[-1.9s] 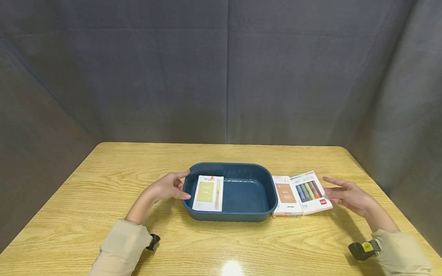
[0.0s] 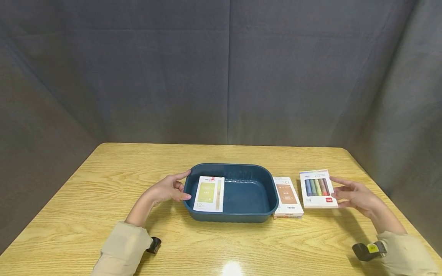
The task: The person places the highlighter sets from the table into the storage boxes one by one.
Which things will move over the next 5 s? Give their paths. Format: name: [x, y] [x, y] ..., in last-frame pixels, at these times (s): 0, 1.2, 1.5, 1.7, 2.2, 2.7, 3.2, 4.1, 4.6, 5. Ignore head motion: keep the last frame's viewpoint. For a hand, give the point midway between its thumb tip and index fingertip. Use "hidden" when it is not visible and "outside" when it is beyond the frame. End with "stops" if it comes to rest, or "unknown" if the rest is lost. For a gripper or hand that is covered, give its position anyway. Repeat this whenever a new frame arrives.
white box of multicolored highlighters: [318, 189] [316, 179] [314, 179] [312, 179] [308, 178] [303, 178] [294, 178] [281, 179] [274, 182] [269, 184]
right hand: [324, 185] [326, 177] [323, 177] [321, 177] [317, 176] [312, 176] [303, 175] [292, 175] [285, 178] [281, 179]

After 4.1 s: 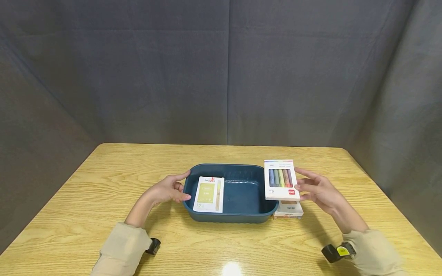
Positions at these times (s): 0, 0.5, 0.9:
white box of multicolored highlighters: [281, 179] [274, 183] [269, 184]
right hand: [291, 176] [285, 179] [281, 180]

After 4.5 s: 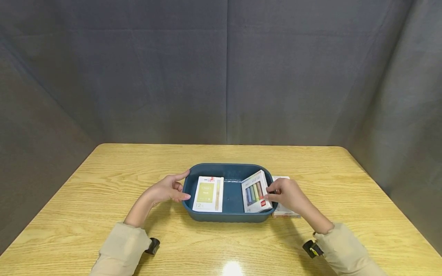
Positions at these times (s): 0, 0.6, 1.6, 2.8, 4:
white box of multicolored highlighters: [256, 192] [245, 197] stops
white highlighter box with orange label: [285, 209] [285, 209] [285, 209] [285, 209] [287, 194]
right hand: [263, 191] [266, 186] [282, 187] [297, 190] [288, 192]

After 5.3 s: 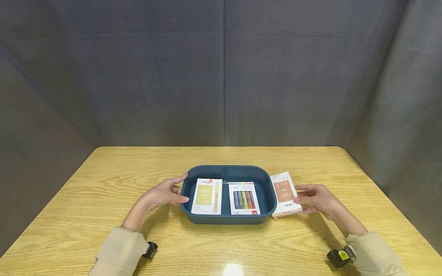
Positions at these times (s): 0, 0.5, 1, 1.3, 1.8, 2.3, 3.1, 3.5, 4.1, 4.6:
white highlighter box with orange label: [285, 195] [286, 194] [289, 191] [292, 189] [294, 183] [291, 180] [278, 180] [271, 181] [261, 181] [255, 187]
right hand: [291, 190] [292, 190] [298, 187] [301, 185] [303, 183] [299, 180] [288, 180] [283, 179] [272, 178] [266, 182]

